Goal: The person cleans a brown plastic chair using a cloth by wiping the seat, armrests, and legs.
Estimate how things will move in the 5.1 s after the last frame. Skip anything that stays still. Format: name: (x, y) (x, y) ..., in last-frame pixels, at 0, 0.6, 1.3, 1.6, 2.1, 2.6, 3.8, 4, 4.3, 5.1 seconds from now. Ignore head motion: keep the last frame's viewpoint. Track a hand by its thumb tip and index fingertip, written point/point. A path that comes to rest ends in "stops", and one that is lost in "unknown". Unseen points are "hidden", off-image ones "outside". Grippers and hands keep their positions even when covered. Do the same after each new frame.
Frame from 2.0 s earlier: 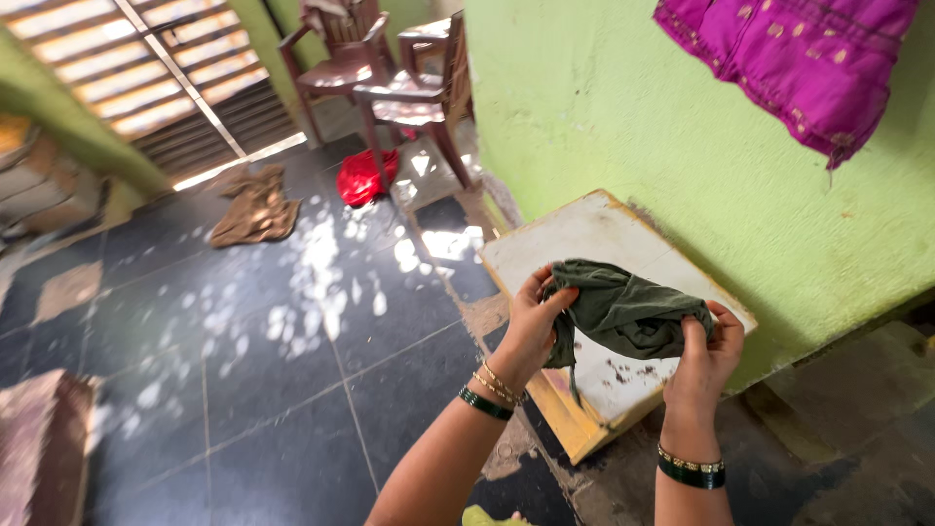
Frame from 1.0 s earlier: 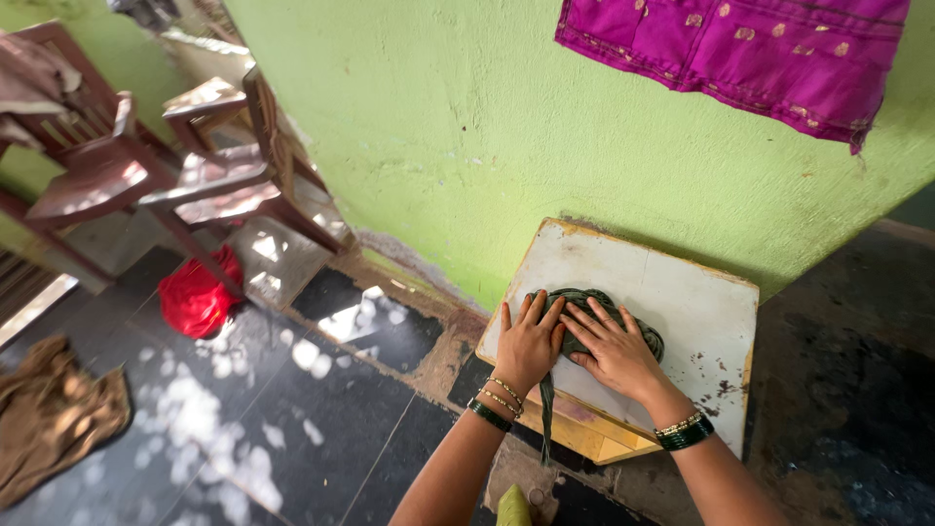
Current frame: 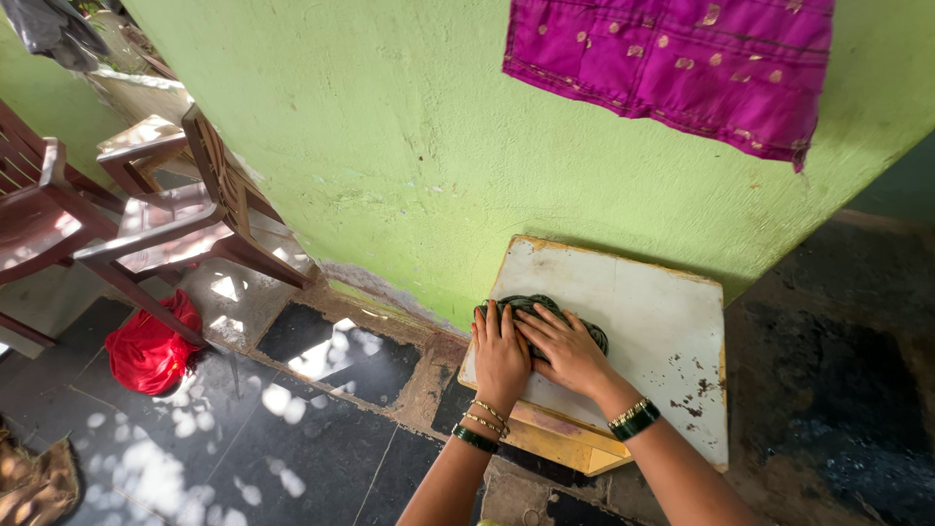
dark green cloth: (538, 326) (539, 317) (556, 325) (588, 334) (624, 340) (666, 343) (644, 353) (645, 360) (621, 370) (548, 375)
left hand: (518, 331)/(504, 306) (521, 323)/(506, 299) (536, 326)/(527, 302) (570, 335)/(560, 309) (609, 341)/(597, 314) (651, 340)/(640, 312) (615, 362)/(619, 333) (562, 379)/(573, 353) (551, 390)/(552, 354) (561, 406)/(535, 345)
right hand: (529, 363)/(518, 320) (531, 352)/(520, 312) (545, 358)/(539, 317) (573, 363)/(572, 324) (611, 372)/(608, 332) (653, 375)/(650, 331) (636, 381)/(645, 346) (622, 388)/(643, 353) (569, 391)/(615, 357) (641, 395)/(668, 372)

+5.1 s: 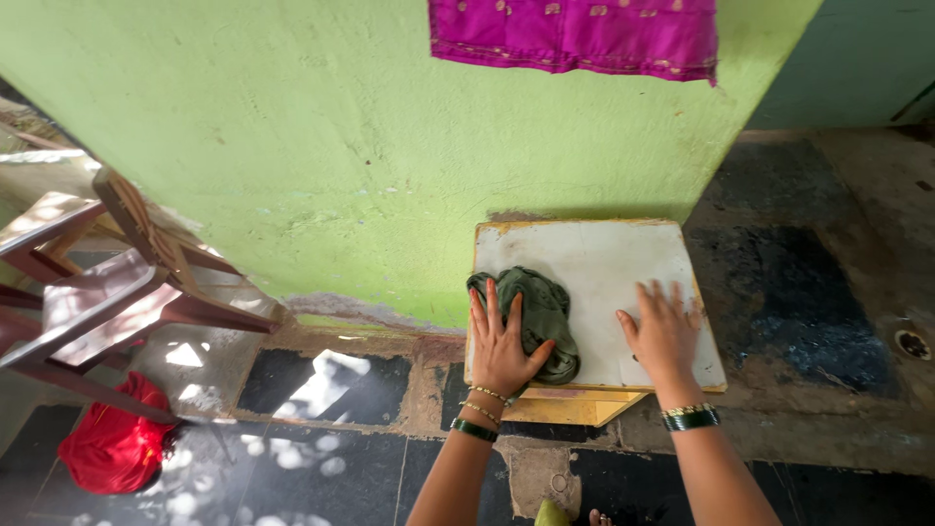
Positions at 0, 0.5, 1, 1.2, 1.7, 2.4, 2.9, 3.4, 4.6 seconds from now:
dark green cloth: (532, 317) (589, 320) (636, 289) (643, 281) (636, 275) (560, 280) (508, 266) (484, 266) (552, 313)
left hand: (550, 342)/(513, 294) (612, 352)/(596, 306) (660, 327)/(655, 296) (663, 308)/(658, 278) (649, 293)/(634, 261) (571, 296)/(556, 267) (525, 293)/(511, 265) (500, 289)/(485, 266) (584, 345)/(558, 312)
right hand: (618, 313)/(635, 286) (641, 316)/(633, 302) (668, 333)/(665, 299) (664, 335)/(666, 303) (652, 344)/(657, 313) (601, 350)/(619, 320) (509, 288)/(517, 265) (491, 288)/(496, 268) (584, 338)/(577, 326)

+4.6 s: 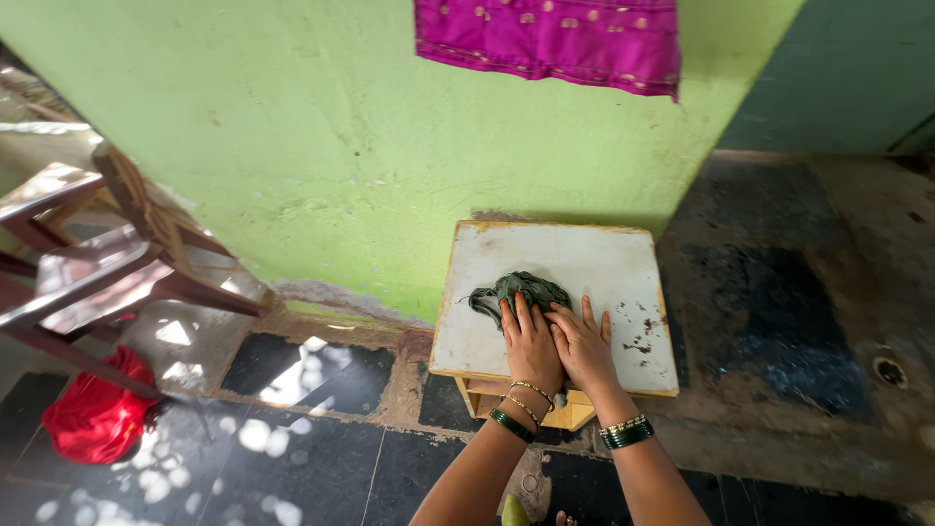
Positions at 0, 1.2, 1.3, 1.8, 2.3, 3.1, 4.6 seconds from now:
dark green cloth: (524, 302) (595, 315) (584, 313) (525, 304) (494, 309) (632, 321) (578, 323)
left hand: (554, 335)/(530, 302) (605, 356)/(596, 324) (593, 353)/(584, 320) (531, 345)/(523, 314) (500, 349)/(498, 318) (649, 353)/(638, 320) (567, 343)/(550, 305)
right hand: (554, 328)/(549, 317) (605, 353)/(611, 339) (593, 349)/(600, 335) (532, 341)/(540, 326) (502, 347)/(507, 331) (649, 350)/(647, 339) (574, 325)/(593, 309)

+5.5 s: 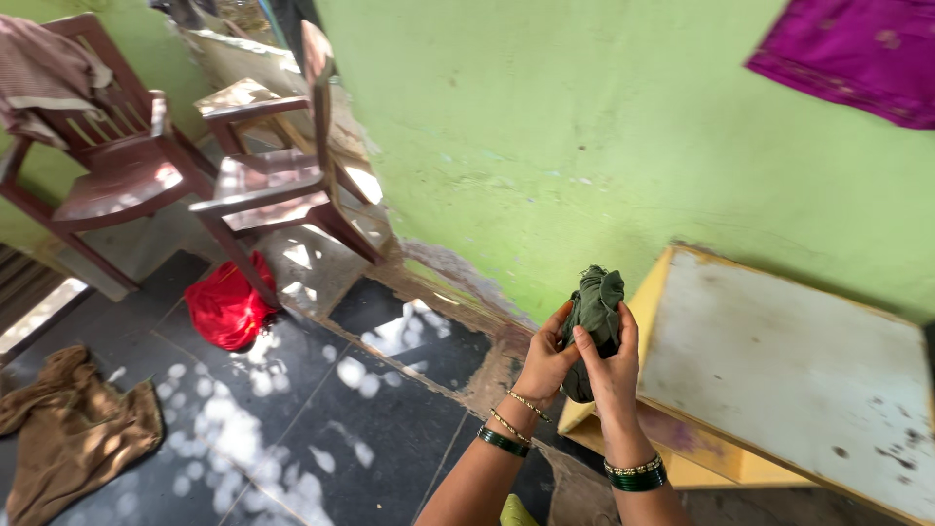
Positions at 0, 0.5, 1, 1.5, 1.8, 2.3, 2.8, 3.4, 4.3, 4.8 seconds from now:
dark green cloth: (596, 319) (458, 282) (381, 248) (352, 214) (317, 206) (253, 196) (209, 194) (233, 181) (259, 190) (269, 197)
left hand: (587, 340)/(572, 304) (451, 303)/(443, 271) (381, 269)/(372, 246) (354, 232)/(346, 213) (320, 225)/(313, 211) (260, 218)/(253, 202) (215, 219)/(212, 199) (233, 202)/(234, 186) (252, 215)/(259, 200) (250, 220)/(262, 204)
right hand: (580, 328)/(617, 300) (440, 291)/(472, 265) (367, 257)/(391, 235) (341, 219)/(362, 202) (307, 213)/(327, 196) (240, 206)/(259, 187) (189, 201)/(210, 185) (218, 186)/(234, 179) (243, 195)/(254, 186) (256, 204)/(267, 198)

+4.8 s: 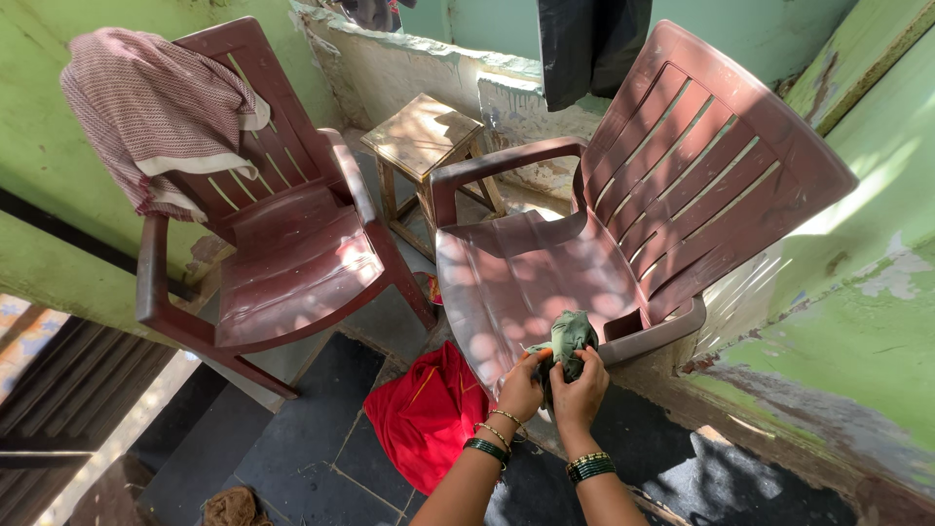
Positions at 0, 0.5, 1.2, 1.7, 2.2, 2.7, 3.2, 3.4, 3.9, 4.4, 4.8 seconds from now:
dark green cloth: (570, 346) (571, 352) (581, 354) (582, 354) (581, 353) (618, 373) (691, 412) (693, 414) (671, 413) (585, 377) (529, 370)
brown plastic armchair: (562, 275) (562, 275) (557, 273) (557, 277) (555, 277) (572, 297) (598, 325) (595, 331) (600, 332) (582, 321) (582, 321)
left hand: (531, 382)/(545, 352) (538, 394)/(543, 358) (545, 396)/(543, 354) (549, 389)/(541, 359) (544, 390)/(534, 357) (578, 420)/(570, 382) (677, 474)/(649, 428) (682, 480)/(651, 434) (638, 452)/(628, 425) (537, 376)/(520, 341) (494, 367)/(479, 331)
right hand: (557, 364)/(578, 354) (551, 364)/(599, 353) (555, 357)/(618, 360) (561, 357)/(619, 367) (559, 357)/(583, 348) (597, 376)/(619, 367) (681, 421)/(696, 409) (682, 425)/(702, 416) (651, 435)/(704, 423) (568, 396)/(608, 382) (520, 386)/(549, 371)

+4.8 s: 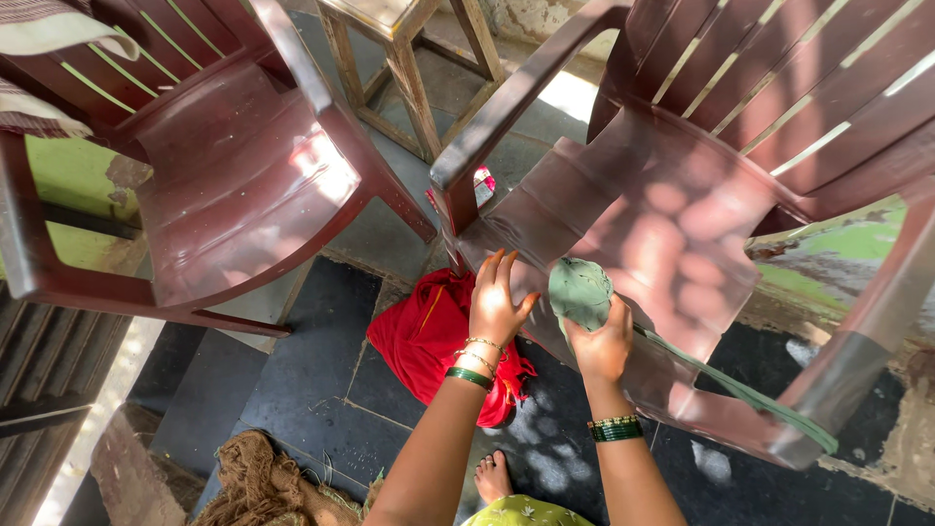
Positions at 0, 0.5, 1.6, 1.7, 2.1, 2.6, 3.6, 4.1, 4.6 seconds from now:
dark green cloth: (580, 294) (542, 287) (540, 303) (542, 309) (547, 339) (521, 409) (527, 439) (526, 436) (530, 427)
brown plastic armchair: (657, 234) (651, 235) (646, 239) (643, 238) (643, 253) (593, 299) (560, 356) stops
left hand: (536, 296)/(512, 253) (525, 304)/(463, 279) (529, 322)/(493, 313) (531, 327)/(495, 316) (538, 356)/(500, 348) (515, 419)/(481, 417) (498, 459)/(470, 416) stops
right hand: (569, 314)/(607, 293) (526, 321)/(572, 273) (527, 340)/(569, 290) (530, 345)/(569, 293) (541, 377)/(574, 321) (531, 456)/(545, 386) (528, 484)/(540, 402) (524, 477)/(540, 407) (529, 456)/(530, 424)

